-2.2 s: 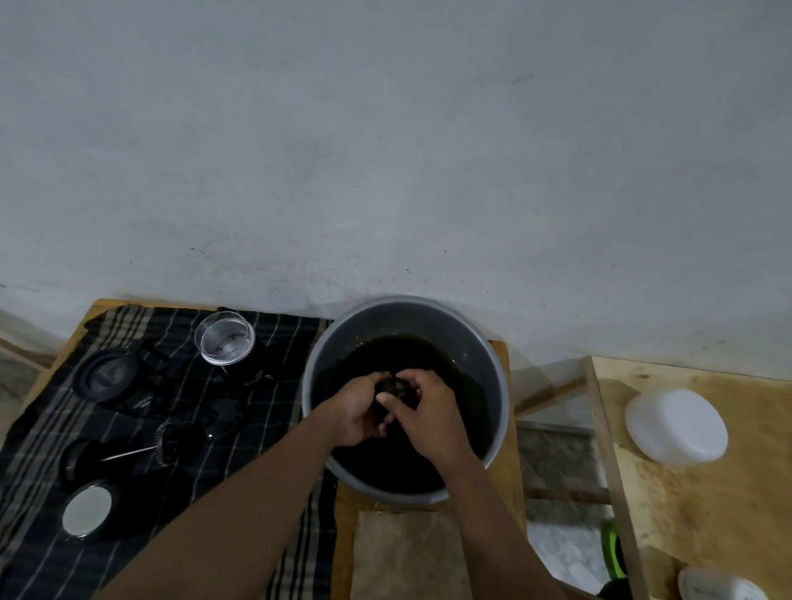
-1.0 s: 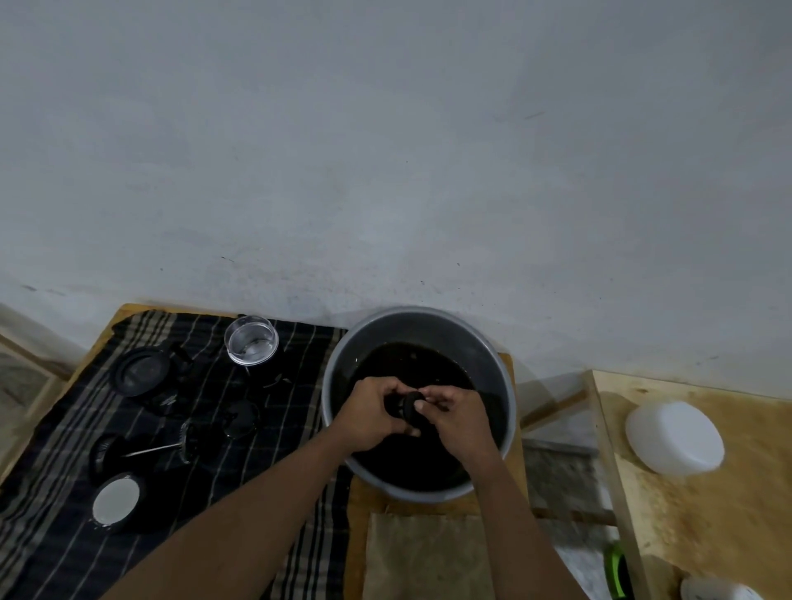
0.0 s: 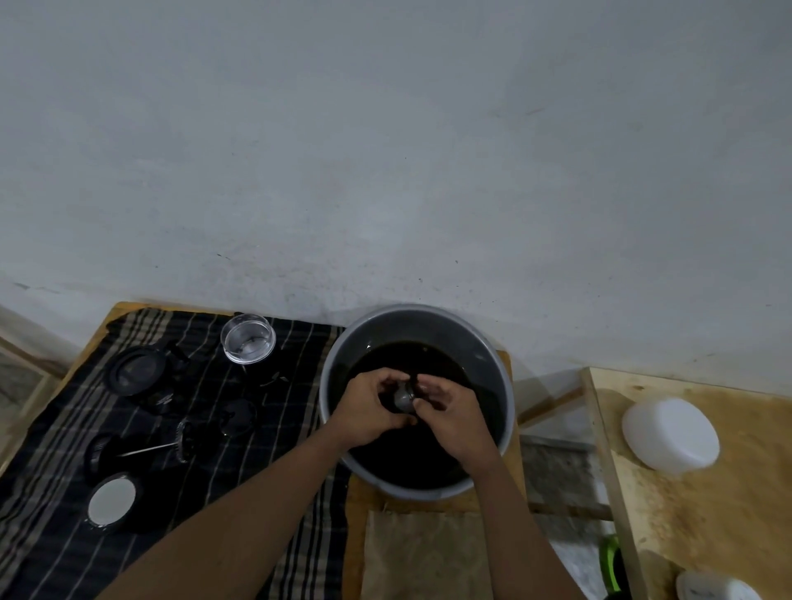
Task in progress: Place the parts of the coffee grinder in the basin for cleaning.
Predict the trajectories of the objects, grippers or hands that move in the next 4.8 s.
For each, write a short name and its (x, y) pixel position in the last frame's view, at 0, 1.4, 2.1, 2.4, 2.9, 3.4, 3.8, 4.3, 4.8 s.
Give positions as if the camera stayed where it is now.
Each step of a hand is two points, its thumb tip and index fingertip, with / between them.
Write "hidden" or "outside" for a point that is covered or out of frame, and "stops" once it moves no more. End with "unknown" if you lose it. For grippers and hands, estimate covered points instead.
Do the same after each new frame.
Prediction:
left hand: (417, 421)/(406, 381) (398, 428)/(401, 383) (391, 414)/(395, 391) (394, 407)/(397, 391) (399, 417)/(399, 389) (413, 422)/(413, 381) (407, 426)/(407, 394) (411, 415)/(401, 382) (412, 414)/(401, 381)
right hand: (416, 402)/(413, 375) (450, 403)/(443, 410) (414, 394)/(407, 391) (406, 399)/(405, 386) (406, 399)/(401, 387) (425, 398)/(417, 392) (417, 395)/(415, 387) (422, 372)/(424, 354) (424, 376)/(407, 377)

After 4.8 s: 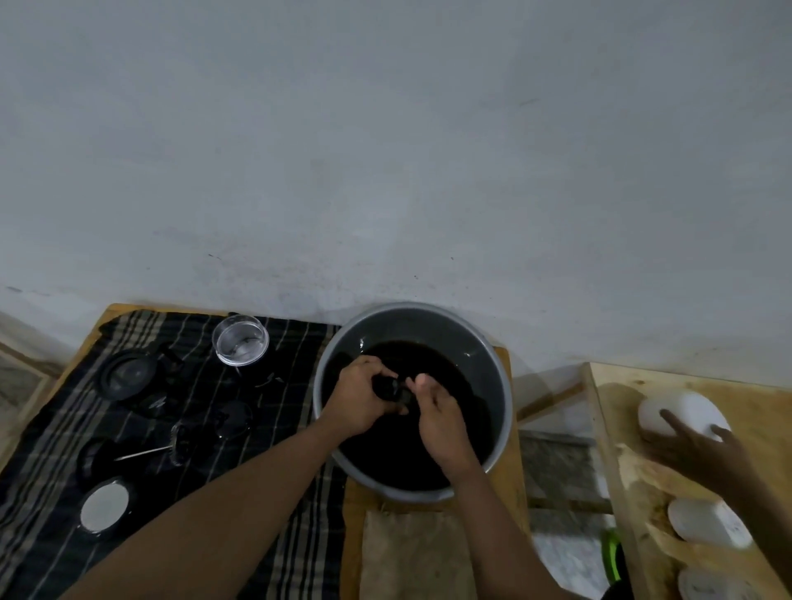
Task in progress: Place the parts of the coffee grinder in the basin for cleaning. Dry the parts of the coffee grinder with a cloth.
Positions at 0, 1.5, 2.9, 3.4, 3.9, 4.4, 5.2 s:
small round black grinder part: (391, 390) (281, 390) hidden hidden (260, 459) stops
black cylindrical grinder body with clear top: (246, 354) (246, 354) (246, 354) (246, 354) (247, 358) (208, 422) (189, 546)
beige cloth: (417, 558) (417, 558) (417, 558) (417, 558) (417, 558) (417, 558) (446, 577)
left hand: (408, 416)/(396, 382) (273, 421)/(274, 394) (104, 394)/(90, 365) (164, 362)/(149, 316) (242, 367)/(215, 353) (162, 441)/(187, 411) (215, 598)/(140, 533)
right hand: (419, 377)/(401, 378) (264, 403)/(289, 369) (166, 397)/(180, 378) (242, 380)/(260, 364) (224, 376)/(258, 333) (183, 423)/(233, 368) (356, 566)/(407, 526)

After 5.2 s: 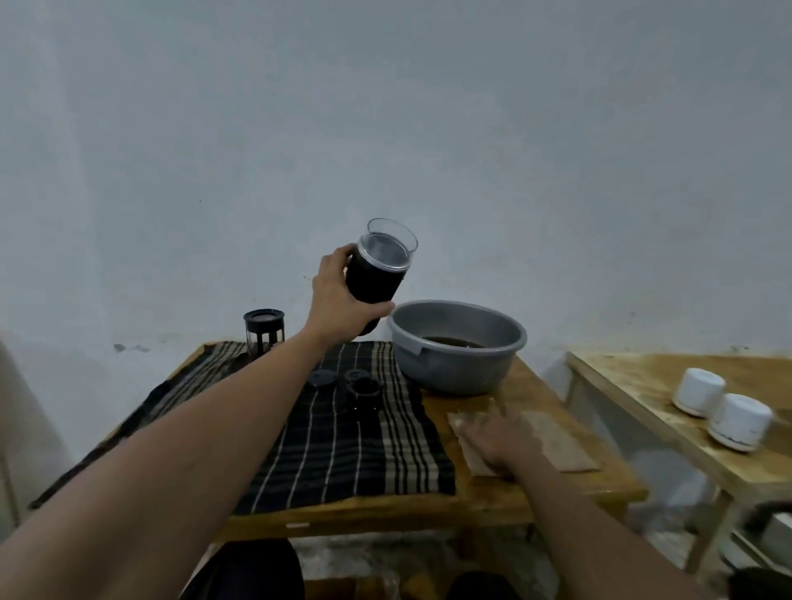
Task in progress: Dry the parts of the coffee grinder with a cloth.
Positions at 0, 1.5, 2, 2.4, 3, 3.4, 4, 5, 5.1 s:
black cylindrical grinder body with clear top: (375, 277) (371, 297) (385, 311) (378, 308) (368, 302) (380, 306) (381, 310) (364, 318) (361, 314)
beige cloth: (530, 442) (420, 320) (430, 288) (419, 271) (405, 289) (409, 286) (406, 252) (384, 274) (371, 283)
left hand: (391, 306)/(359, 252) (371, 305)/(386, 273) (397, 334)/(386, 285) (394, 308)/(386, 272) (380, 321)/(378, 273) (380, 340)/(385, 301) (406, 324)/(393, 308) (361, 260)/(357, 251) (352, 260)/(356, 261)
right hand: (455, 414)/(483, 413) (423, 283)/(395, 294) (424, 285)/(411, 299) (392, 272)/(389, 260) (412, 258)/(409, 282) (422, 275)/(416, 274) (410, 262)/(414, 258) (366, 265)/(377, 231) (355, 280)/(364, 239)

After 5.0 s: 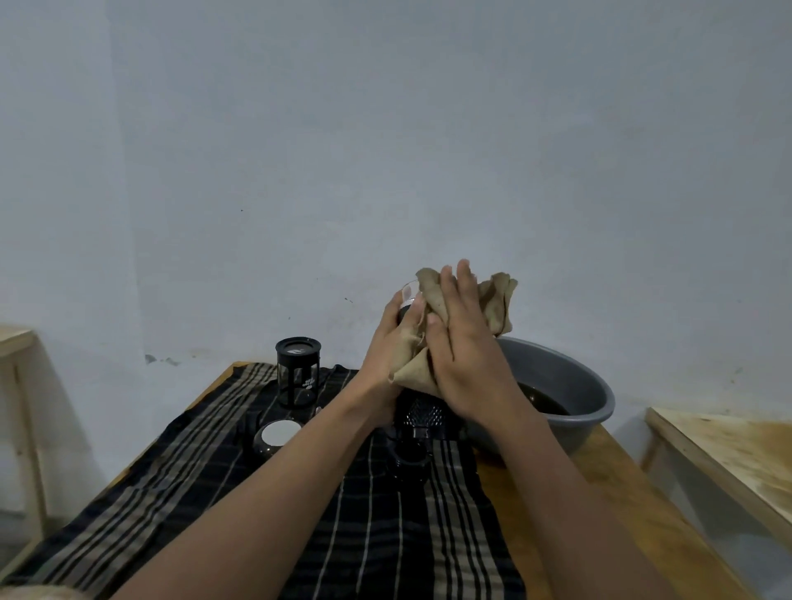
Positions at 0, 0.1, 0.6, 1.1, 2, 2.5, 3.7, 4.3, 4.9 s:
black cylindrical grinder body with clear top: (418, 371) (415, 364) (395, 341) (436, 363) (423, 346) (429, 340) (397, 314) (396, 323) (398, 332)
beige cloth: (452, 322) (434, 333) (431, 393) (445, 317) (464, 322) (451, 326) (420, 383) (451, 363) (473, 321)
left hand: (421, 299)/(414, 283) (409, 296)/(411, 293) (375, 292)/(368, 305) (451, 308)/(435, 313) (423, 269)/(441, 307) (406, 266)/(452, 296) (364, 249)/(392, 294) (348, 259)/(401, 286) (387, 257)/(418, 300)
right hand: (429, 310)/(444, 263) (413, 328)/(427, 274) (414, 401)/(410, 342) (458, 274)/(438, 268) (485, 280)/(454, 287) (465, 294)/(445, 327) (432, 348)/(444, 299) (442, 330)/(425, 330) (498, 287)/(467, 306)

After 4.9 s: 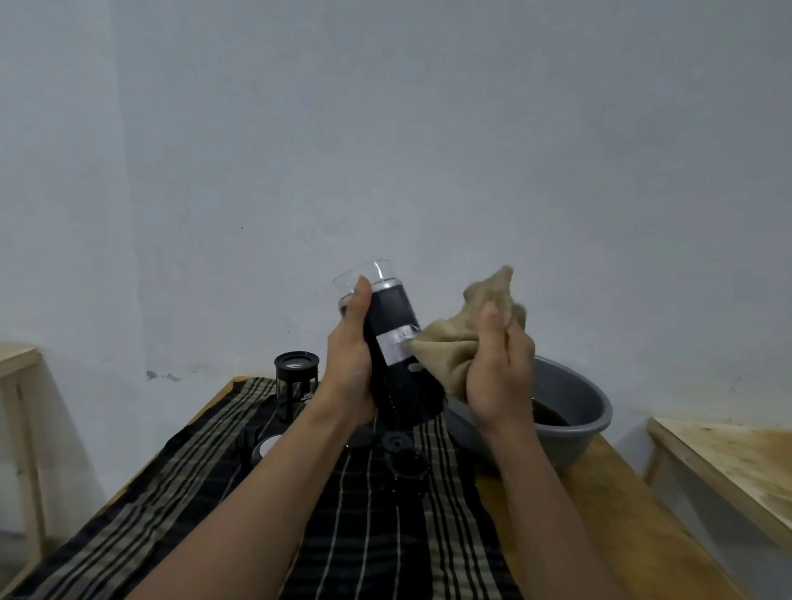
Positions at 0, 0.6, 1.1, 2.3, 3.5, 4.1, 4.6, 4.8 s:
black cylindrical grinder body with clear top: (391, 346) (425, 388) (415, 378) (399, 338) (411, 379) (415, 390) (408, 374) (378, 344)
beige cloth: (464, 334) (473, 323) (439, 359) (456, 348) (466, 334) (434, 341) (453, 328) (462, 352)
left hand: (378, 274)/(411, 314) (420, 305)/(458, 332) (399, 297)/(456, 329) (402, 278)/(406, 302) (384, 304)/(435, 336) (400, 310)/(445, 347) (399, 302)/(431, 337) (367, 276)/(391, 311)
right hand: (487, 301)/(458, 320) (450, 299)/(422, 293) (450, 326)/(422, 351) (477, 316)/(453, 334) (488, 298)/(465, 332) (461, 304)/(432, 327) (469, 300)/(446, 314) (474, 323)/(447, 352)

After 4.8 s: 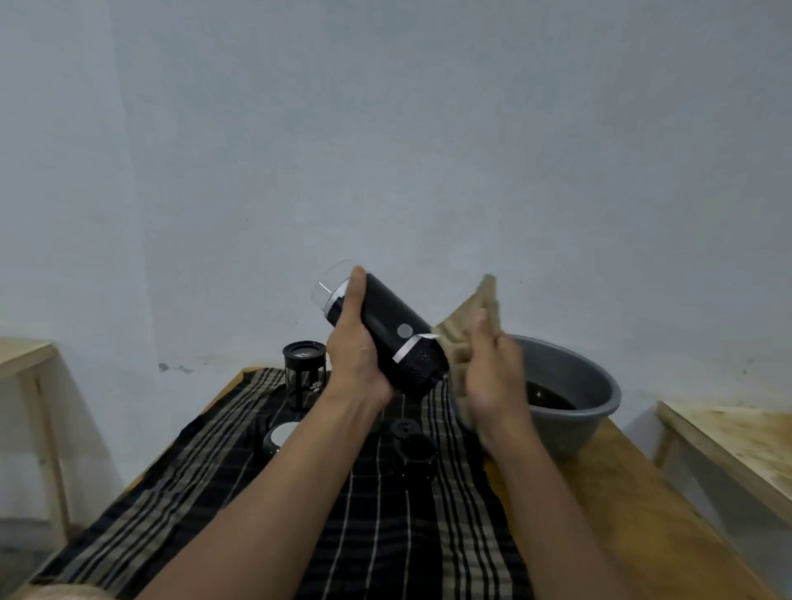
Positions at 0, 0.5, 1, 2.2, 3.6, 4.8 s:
black cylindrical grinder body with clear top: (384, 330) (375, 326) (366, 326) (386, 325) (423, 368) (363, 436)
beige cloth: (468, 336) (471, 349) (429, 395) (459, 346) (459, 351) (427, 445)
left hand: (371, 263)/(396, 298) (335, 271)/(368, 295) (331, 272)/(365, 291) (385, 281)/(383, 287) (460, 389)/(433, 330) (394, 431)/(358, 391)
right hand: (479, 308)/(453, 337) (476, 337)/(451, 334) (431, 342)/(411, 354) (454, 326)/(428, 323) (455, 292)/(439, 329) (417, 372)/(406, 409)

